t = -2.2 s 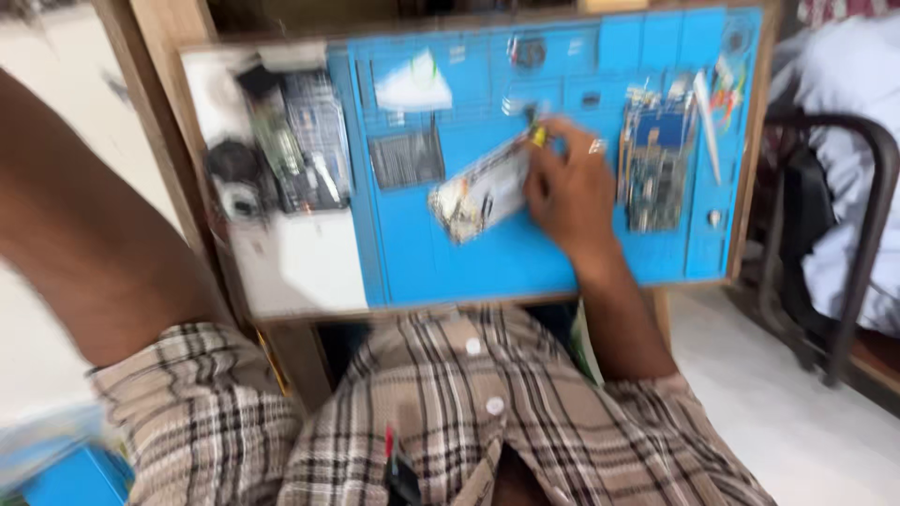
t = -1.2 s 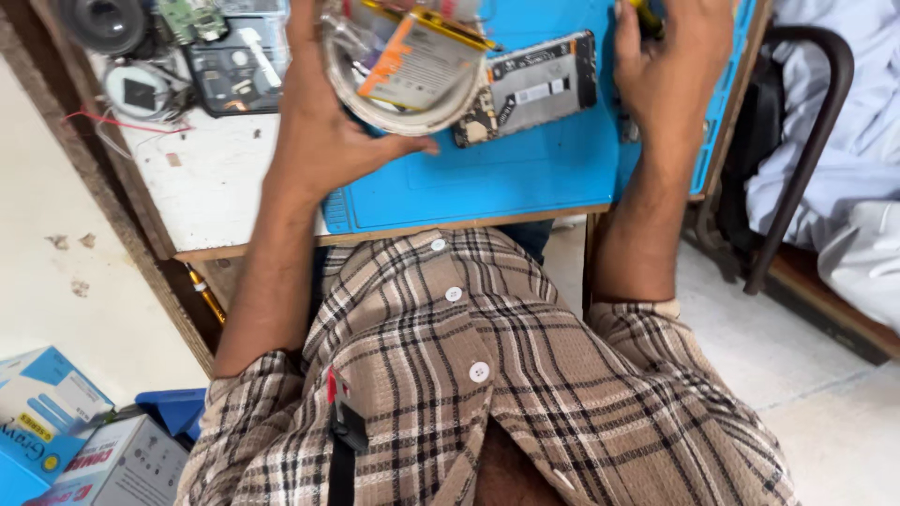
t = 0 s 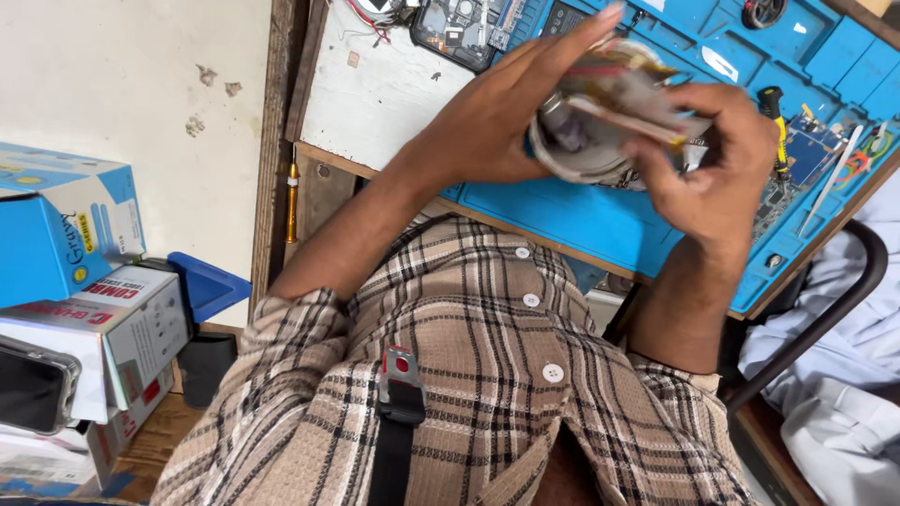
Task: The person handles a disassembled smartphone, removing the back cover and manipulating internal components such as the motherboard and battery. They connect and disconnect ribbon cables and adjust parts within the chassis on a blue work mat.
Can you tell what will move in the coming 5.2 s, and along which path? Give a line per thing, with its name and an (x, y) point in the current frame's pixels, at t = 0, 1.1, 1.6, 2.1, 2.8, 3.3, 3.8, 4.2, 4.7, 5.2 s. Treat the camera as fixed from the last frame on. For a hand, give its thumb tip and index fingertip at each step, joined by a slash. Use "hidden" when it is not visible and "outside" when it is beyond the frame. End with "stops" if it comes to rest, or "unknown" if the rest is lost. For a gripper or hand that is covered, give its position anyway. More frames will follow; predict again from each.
white plastic tub with supplies: (605, 115) (339, 94) (326, 99) stops
black Mi phone back cover: hidden hidden (544, 157) (593, 65) (536, 78) (447, 62) (580, 81) (569, 80) (490, 106) (550, 92)
clear phone case with black rim: (458, 31) (446, 34) (543, 147) (598, 68) (554, 81) (463, 65) (588, 85) (575, 82) (498, 101) (552, 93)
large blue circuit board: hidden hidden (529, 57) hidden hidden (583, 43) stops
left hand: (571, 175)/(581, 41) (373, 188)/(179, 45) (458, 251)/(414, 218) (566, 98)/(581, 36) (536, 129)/(514, 27) (436, 106)/(478, 60) (533, 91)/(551, 66) (556, 86)/(532, 12) (543, 161)/(476, 29) (595, 153)/(505, 18)
right hand: (620, 143)/(669, 98) (483, 76)/(487, 63) (590, 194)/(604, 179) (767, 29)/(738, 45) (744, 99)/(733, 85) (663, 93)/(675, 75) (614, 85)/(659, 46) (595, 134)/(604, 123) (527, 182)/(527, 170) (577, 178)/(581, 144)

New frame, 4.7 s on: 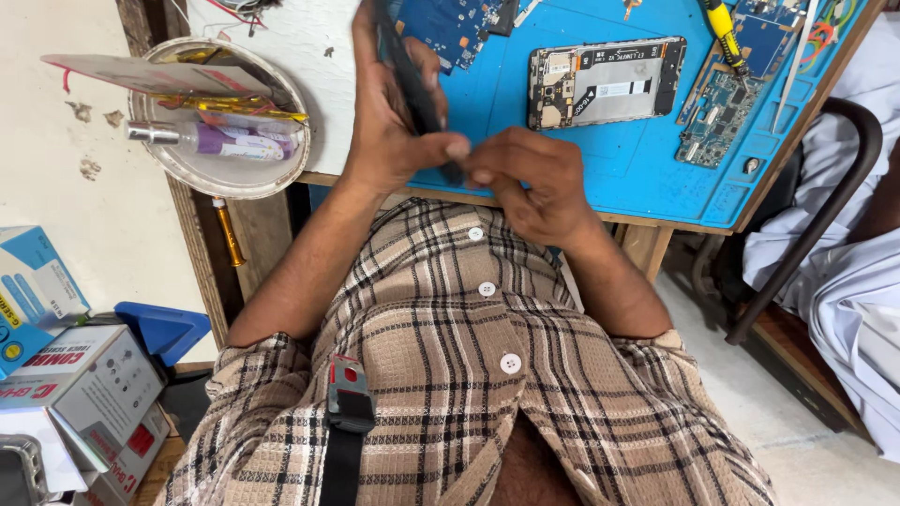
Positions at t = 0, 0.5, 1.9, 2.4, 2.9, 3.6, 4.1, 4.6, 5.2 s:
black Mi phone back cover: (412, 87) (475, 61) (417, 54) (495, 96) (482, 82) (407, 84) (440, 173) (460, 217) (414, 130)
clear phone case with black rim: (412, 87) (439, 77) (389, 72) (696, 18) (789, 70) (735, 112) stops
large blue circuit board: (450, 28) (450, 28) (450, 28) (450, 28) (450, 28) (450, 28) (442, 33) (337, 53) (307, 68)
left hand: (482, 140)/outside (535, 123)/outside (462, 142)/(488, 62) (456, 175)/(522, 112) (447, 160)/(518, 91) (427, 109)/(445, 75) (419, 216)/(411, 208) (421, 245)/(439, 216) (405, 149)/(400, 90)
right hand: (470, 165)/(467, 153) (524, 150)/(519, 114) (487, 119)/(483, 98) (783, 49)/(797, 37) (815, 143)/(825, 122) (596, 91)/(620, 54) (461, 67)/outside (408, 121)/(413, 76) (501, 46)/outside

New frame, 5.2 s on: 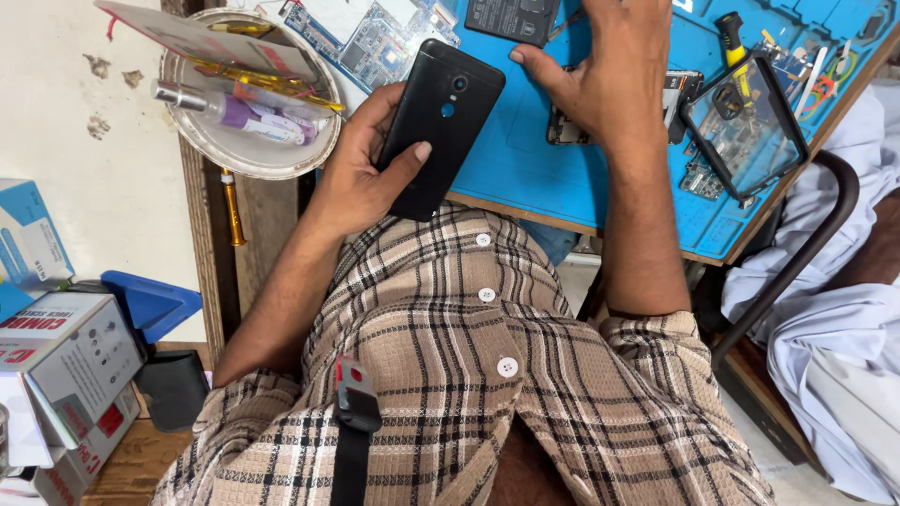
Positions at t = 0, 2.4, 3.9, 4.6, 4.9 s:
black Mi phone back cover: (437, 129) (439, 102) stops
left hand: (426, 147)/(427, 90) (431, 126)/(424, 88) (439, 120)/(370, 41) (447, 132)/(376, 46) (452, 134)/(403, 56)
right hand: (524, 59)/outside (649, 1)/(665, 5) (645, 69)/(653, 76) (578, 156)/(584, 145) (579, 138)/(586, 126)

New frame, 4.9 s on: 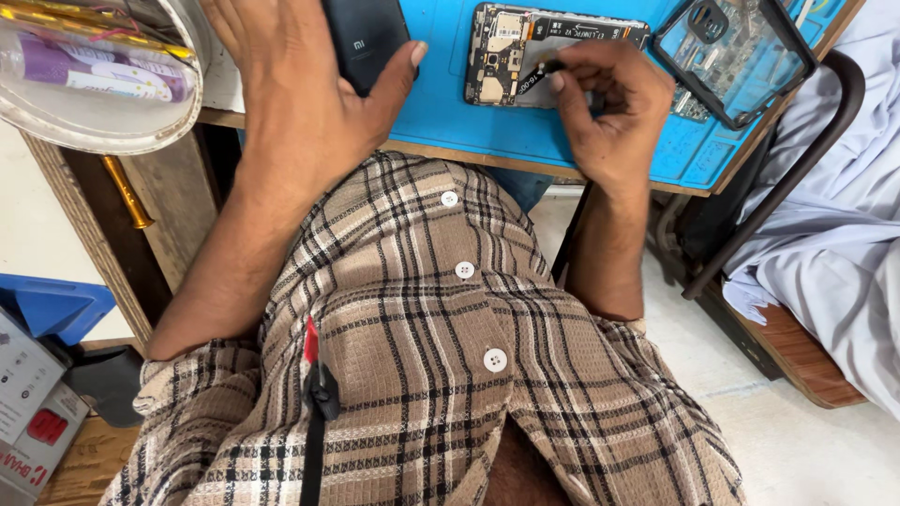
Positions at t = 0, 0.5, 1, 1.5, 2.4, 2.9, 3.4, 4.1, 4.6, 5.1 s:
open smartphone chassis: (551, 59) (550, 73) (540, 73) (556, 92) (590, 37) (605, 3) outside (595, 21) stops
black Mi phone back cover: (366, 35) (322, 6) stops
small black flex cable part: (550, 70) (527, 73) (541, 52) (640, 58) (583, 65) (561, 29) (560, 25) (584, 39) (560, 33) (564, 26)
left hand: (401, 68)/outside (484, 133)/(481, 20) (481, 118)/(486, 13) (488, 113)/(524, 13) (539, 32)/outside (548, 42)/outside (546, 32)/outside (534, 12)/outside (544, 10)/outside (542, 16)/outside
right hand: (559, 68)/(568, 53) (540, 82)/(536, 61) (550, 62)/(556, 26) (649, 57)/(655, 48) (586, 82)/(603, 75) (566, 41)/(592, 23) (554, 45)/(597, 11) (604, 42)/(605, 36) (570, 35)/(579, 35) (568, 34)/(592, 15)

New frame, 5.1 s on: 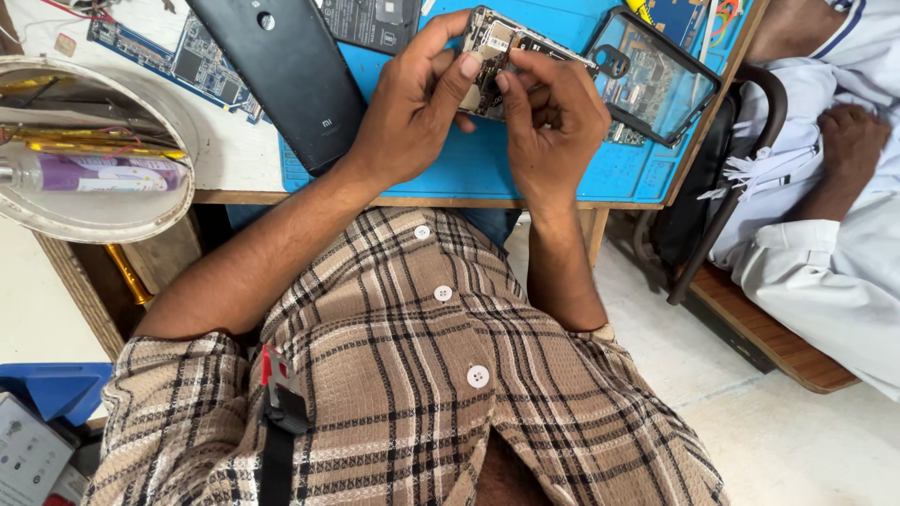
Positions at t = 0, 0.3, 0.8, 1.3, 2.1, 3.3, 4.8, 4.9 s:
open smartphone chassis: (523, 65) (522, 67) (520, 62) (518, 62) (526, 66) (517, 85) stops
left hand: (474, 62)/(489, 16) (476, 63)/(488, 17) (485, 88)/(483, 17) (487, 87)/(479, 20) (483, 98)/(474, 8) (508, 165)/(485, 24) (512, 163)/(487, 31) (514, 161)/(490, 28)
right hand: (503, 72)/(519, 55) (505, 70)/(515, 54) (501, 75)/(513, 56) (503, 75)/(515, 57) (503, 81)/(512, 59) (532, 93)/(529, 75) (532, 84)/(527, 72) (531, 84)/(529, 72)

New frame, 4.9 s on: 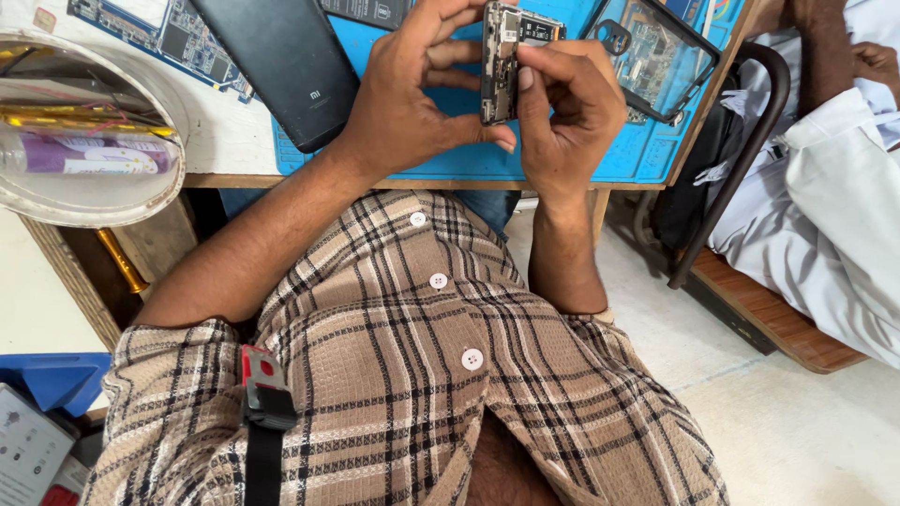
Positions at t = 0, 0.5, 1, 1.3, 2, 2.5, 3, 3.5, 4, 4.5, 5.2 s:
open smartphone chassis: (516, 62) (517, 61) (509, 50) (501, 40) (501, 41) (500, 39) (499, 39) (494, 42) (481, 37) (473, 82) (475, 141)
left hand: (510, 144)/(481, 2) (510, 142)/(480, 1) (506, 126)/outside (495, 81)/outside (475, 54)/outside (476, 49)/outside (476, 51)/(454, 5) (480, 61)/(454, 18) (477, 51)/(454, 17) (458, 53)/outside (460, 114)/(489, 42)
right hand: (527, 62)/(525, 49) (527, 67)/(525, 54) (521, 53)/(521, 39) (501, 42)/(506, 22) (488, 50)/(497, 31) (492, 50)/(499, 28) (489, 50)/(493, 27) (493, 54)/(489, 23) (496, 39)/(487, 26) (518, 76)/(520, 44) (493, 113)/(501, 81)

